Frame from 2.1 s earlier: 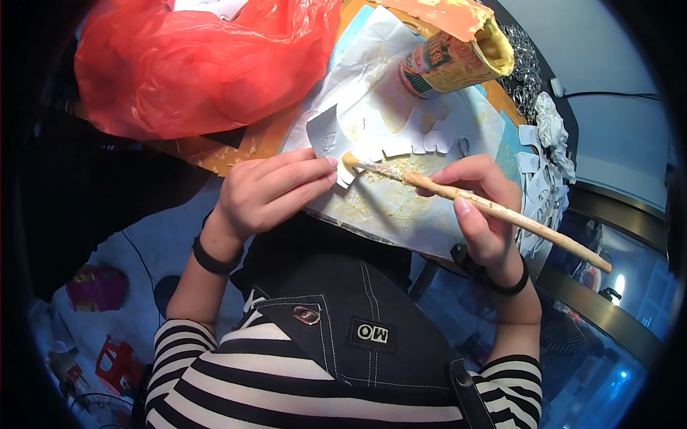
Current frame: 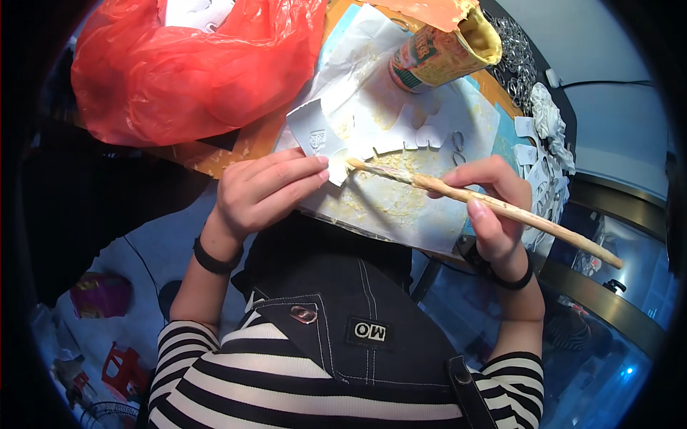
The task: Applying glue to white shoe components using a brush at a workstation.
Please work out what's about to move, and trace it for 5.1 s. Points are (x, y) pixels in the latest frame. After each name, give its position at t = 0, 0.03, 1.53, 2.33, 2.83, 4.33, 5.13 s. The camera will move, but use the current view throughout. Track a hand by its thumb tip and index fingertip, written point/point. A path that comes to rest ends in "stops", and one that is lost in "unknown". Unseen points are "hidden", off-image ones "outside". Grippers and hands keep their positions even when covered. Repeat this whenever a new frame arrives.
wooden-handled glue brush: (485, 201) (482, 201) (492, 167) (498, 212) (625, 136) (506, 226) (486, 208)
right hand: (460, 209)/(446, 185) (458, 205)/(443, 182) (476, 156)/(461, 154) (453, 185)/(455, 190) (659, 173)/(648, 117) (494, 230)/(488, 201) (462, 203)/(455, 180)

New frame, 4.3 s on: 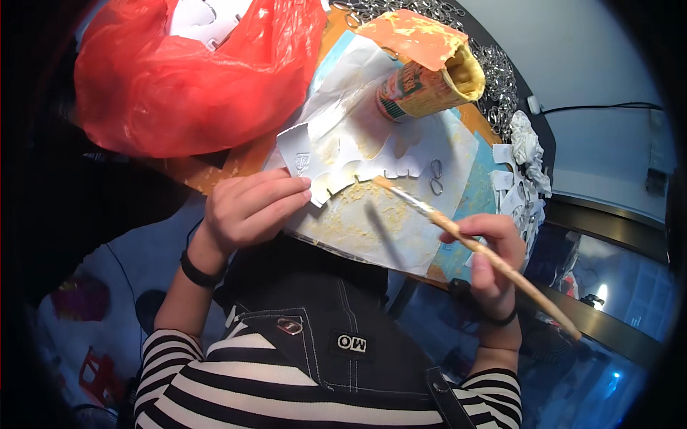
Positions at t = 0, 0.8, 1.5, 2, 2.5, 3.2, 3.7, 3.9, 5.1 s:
wooden-handled glue brush: (480, 249) (461, 232) (467, 239) (465, 169) (447, 165) (469, 230) (482, 214) (470, 225) (490, 213)
right hand: (468, 253)/(463, 226) (438, 227)/(433, 206) (441, 233)/(435, 211) (451, 157)/(432, 165) (451, 140)/(437, 168) (453, 224)/(446, 204) (468, 210)/(455, 194) (452, 215)/(441, 199) (477, 209)/(460, 196)

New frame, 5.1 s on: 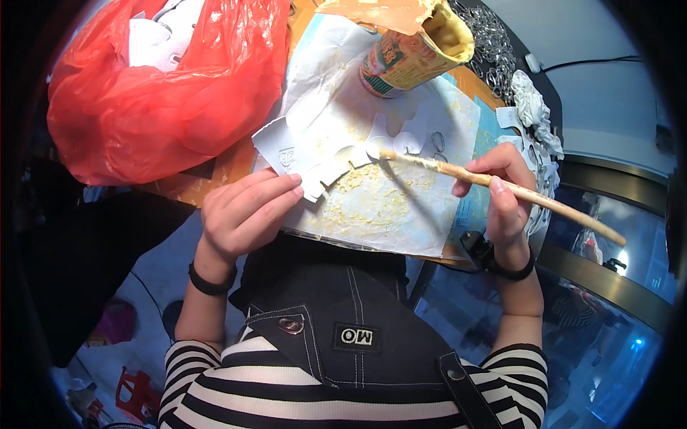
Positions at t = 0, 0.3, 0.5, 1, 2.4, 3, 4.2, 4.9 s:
wooden-handled glue brush: (501, 186) (492, 206) (499, 207) (504, 185) (447, 229) (459, 226) (473, 217) (507, 207)
right hand: (486, 183)/(467, 170) (463, 194)/(457, 178) (464, 197)/(459, 185) (499, 199)/(488, 170) (429, 231)/(414, 207) (446, 234)/(428, 211) (455, 218)/(443, 193) (501, 223)/(479, 195)

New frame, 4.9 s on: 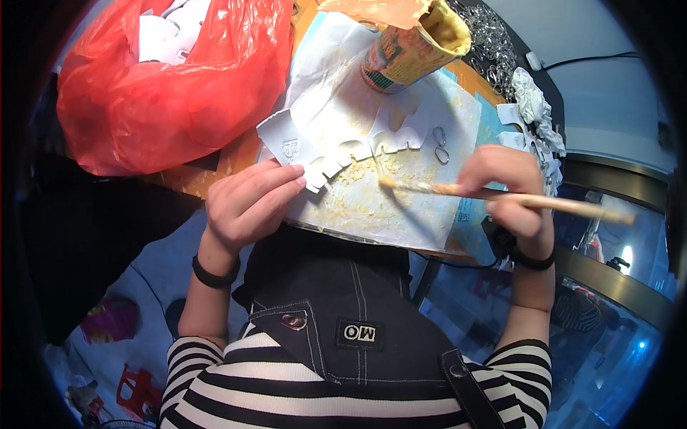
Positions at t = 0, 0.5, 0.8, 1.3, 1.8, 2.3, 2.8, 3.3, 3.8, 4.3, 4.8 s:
wooden-handled glue brush: (507, 197) (594, 79) (538, 32) (570, 64) (529, 198) (492, 207) (494, 204) (493, 214) (516, 202) (483, 213) (483, 229)
right hand: (502, 214)/(479, 187) (560, 59)/(547, 58) (476, 37)/(474, 41) (579, 53)/(562, 60) (522, 193)/(509, 165) (471, 198)/(463, 177) (477, 196)/(469, 175) (469, 206)/(461, 185) (521, 211)/(516, 188) (464, 200)/(473, 192) (464, 209)/(472, 204)

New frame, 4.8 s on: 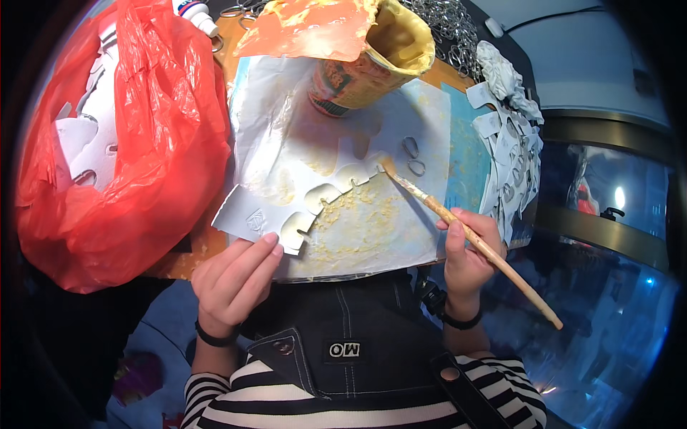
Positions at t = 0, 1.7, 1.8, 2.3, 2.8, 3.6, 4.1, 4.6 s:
wooden-handled glue brush: (470, 235) (468, 236) (485, 229) (436, 173) (430, 176) stops
white notched shoe component: (308, 195) (308, 195) (308, 195) (322, 179) (556, 209) (482, 162) (473, 163) (459, 226)
left hand: (264, 250)/(276, 246) (259, 238)/(271, 237) (260, 237)/(268, 236) (261, 206)/(275, 207) (609, 184)/(638, 211) (466, 160)/(456, 136) (428, 172)/(409, 157) (447, 240)/(425, 231)
right hand: (448, 220)/(455, 212) (434, 219)/(436, 209) (460, 221)/(462, 208) (449, 171)/(444, 141) (445, 206)/(480, 148) (529, 170)/(526, 153) (520, 177)/(531, 179) (515, 205)/(530, 202)

